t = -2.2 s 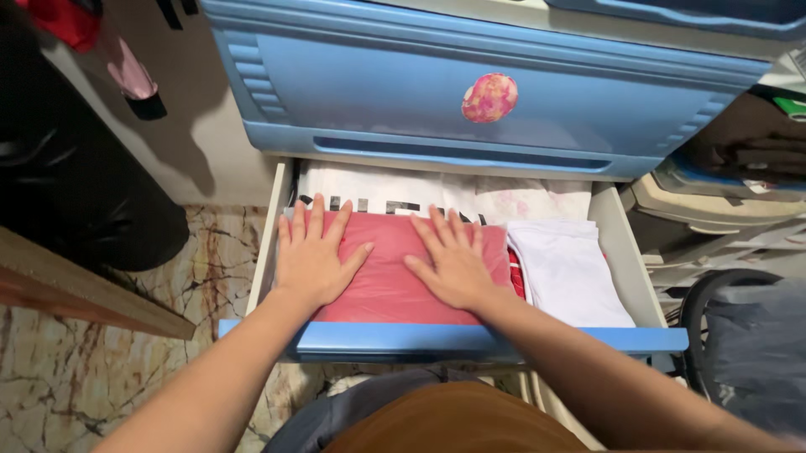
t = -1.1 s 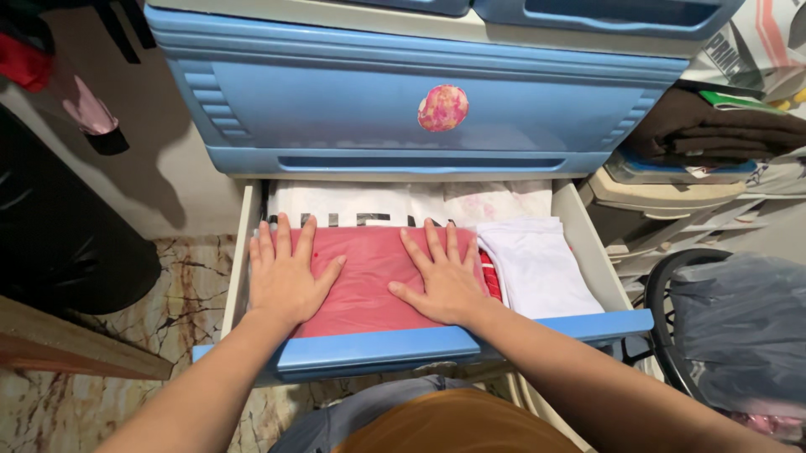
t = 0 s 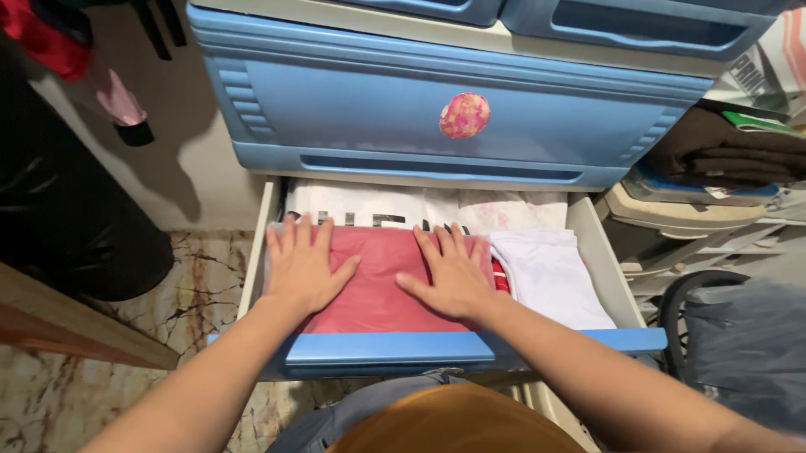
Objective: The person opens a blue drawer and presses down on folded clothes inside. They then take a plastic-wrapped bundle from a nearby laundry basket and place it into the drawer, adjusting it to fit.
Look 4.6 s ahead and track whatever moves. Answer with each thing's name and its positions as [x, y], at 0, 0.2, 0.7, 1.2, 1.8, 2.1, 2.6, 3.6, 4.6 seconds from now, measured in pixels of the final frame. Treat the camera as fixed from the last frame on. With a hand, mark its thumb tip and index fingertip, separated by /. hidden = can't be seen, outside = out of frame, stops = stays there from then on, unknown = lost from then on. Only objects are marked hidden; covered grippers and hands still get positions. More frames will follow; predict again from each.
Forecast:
left hand: [356, 259]/[326, 216] [363, 239]/[349, 224] [358, 229]/[330, 243] [356, 239]/[321, 253] [352, 239]/[311, 251] [352, 235]/[314, 225] [367, 266]/[352, 221] [364, 268]/[348, 223] [360, 266]/[339, 221]
right hand: [403, 282]/[421, 230] [403, 244]/[405, 229] [398, 242]/[413, 242] [398, 239]/[415, 257] [445, 237]/[453, 251] [450, 230]/[465, 238] [382, 270]/[400, 225] [401, 273]/[419, 228] [404, 270]/[421, 228]

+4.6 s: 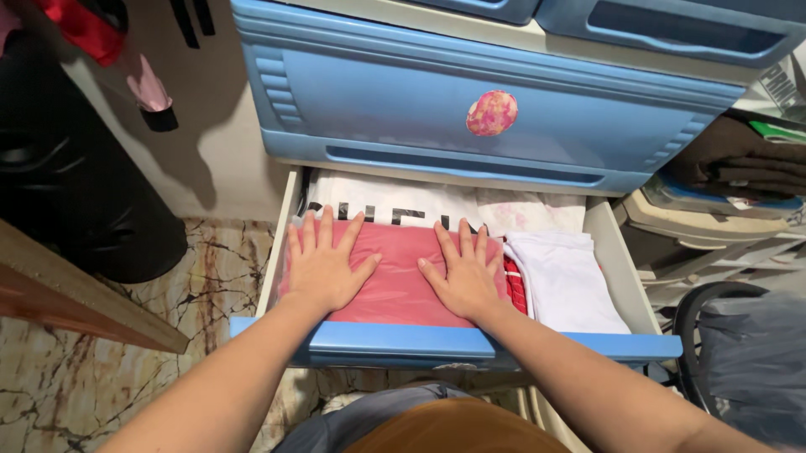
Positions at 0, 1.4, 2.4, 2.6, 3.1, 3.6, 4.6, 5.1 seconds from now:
left hand: [377, 258]/[358, 213] [362, 325]/[364, 231] [356, 330]/[362, 232] [358, 328]/[362, 232] [356, 325]/[362, 231] [391, 256]/[374, 205] [390, 213]/[368, 182] [390, 214]/[371, 183]
right hand: [419, 265]/[438, 224] [391, 317]/[379, 253] [440, 287]/[443, 241] [440, 287]/[445, 240] [440, 288]/[447, 237] [413, 258]/[421, 213] [408, 212]/[430, 192] [409, 212]/[430, 190]

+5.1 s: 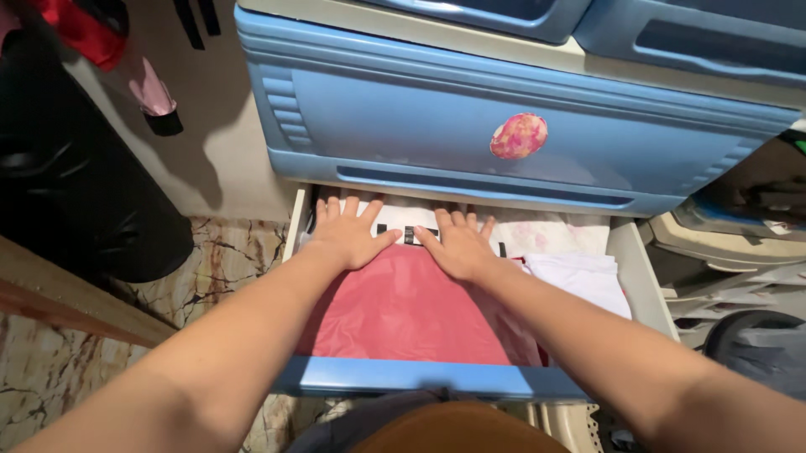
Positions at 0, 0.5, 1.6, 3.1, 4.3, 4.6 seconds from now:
left hand: [397, 235]/[377, 199] [386, 262]/[378, 222] [398, 316]/[385, 254] [409, 345]/[383, 257] [385, 295]/[371, 246] [386, 296]/[370, 247]
right hand: [417, 233]/[440, 206] [391, 280]/[409, 233] [395, 303]/[404, 255] [426, 320]/[430, 269] [382, 315]/[391, 259] [381, 316]/[391, 261]

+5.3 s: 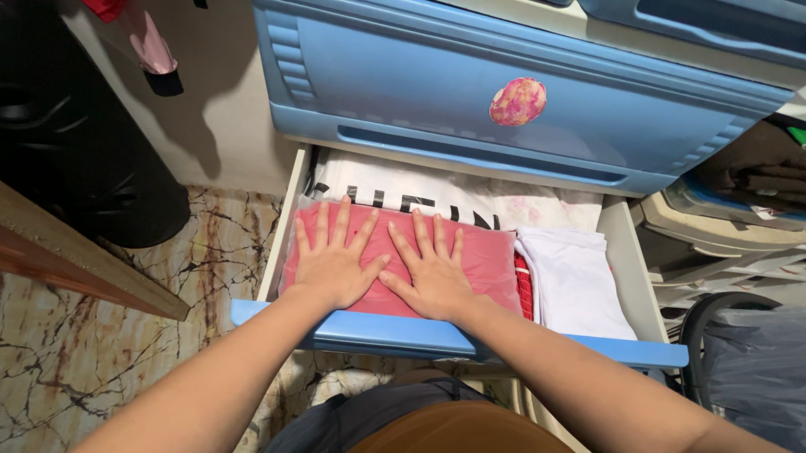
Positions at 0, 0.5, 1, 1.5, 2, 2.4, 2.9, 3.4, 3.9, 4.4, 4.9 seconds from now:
left hand: [387, 259]/[374, 211] [388, 257]/[374, 210] [388, 257]/[374, 209] [387, 258]/[374, 211] [387, 256]/[374, 210] [388, 256]/[375, 210] [394, 268]/[374, 205] [366, 322]/[367, 214] [364, 320]/[366, 214] [364, 318]/[366, 217] [370, 258]/[346, 203]

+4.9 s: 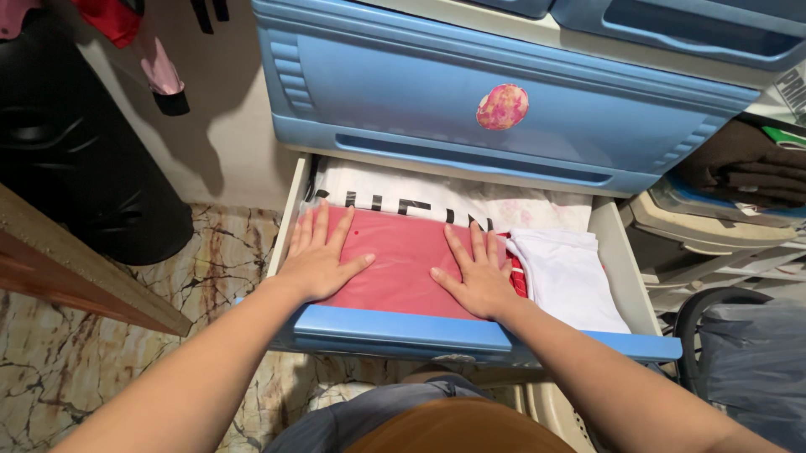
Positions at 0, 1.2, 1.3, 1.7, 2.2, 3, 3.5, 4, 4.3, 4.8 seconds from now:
left hand: [371, 260]/[348, 209] [403, 246]/[408, 208] [402, 248]/[403, 211] [405, 257]/[404, 215] [404, 257]/[403, 215] [404, 259]/[402, 216] [405, 266]/[401, 218] [407, 268]/[402, 219] [408, 279]/[400, 222] [414, 291]/[399, 220]
right hand: [432, 275]/[448, 229] [406, 272]/[426, 220] [404, 272]/[424, 221] unknown

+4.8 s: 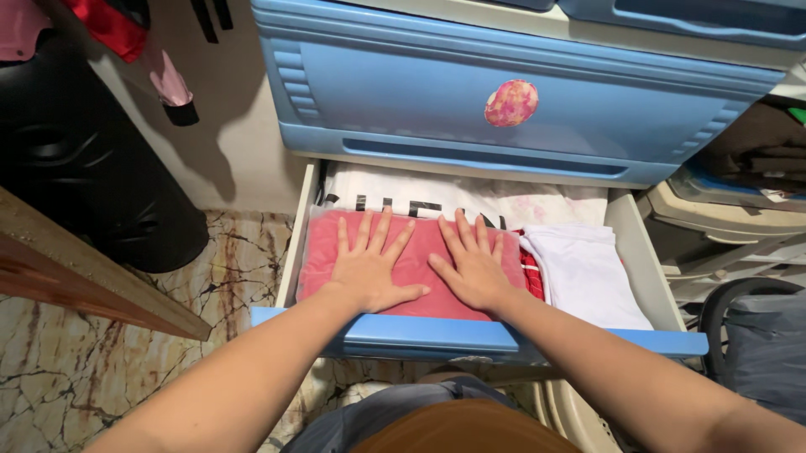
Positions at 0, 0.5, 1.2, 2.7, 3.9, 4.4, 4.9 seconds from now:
left hand: [426, 293]/[409, 222] [419, 231]/[404, 188] [397, 192]/[379, 170] [446, 226]/[429, 184] [448, 244]/[425, 189] [523, 262]/[514, 219] [571, 292]/[562, 237]
right hand: [430, 261]/[442, 219] [420, 235]/[428, 193] [422, 205]/[425, 177] [449, 238]/[465, 206] [467, 247]/[479, 217] [535, 253]/[551, 217] [564, 253]/[598, 222]

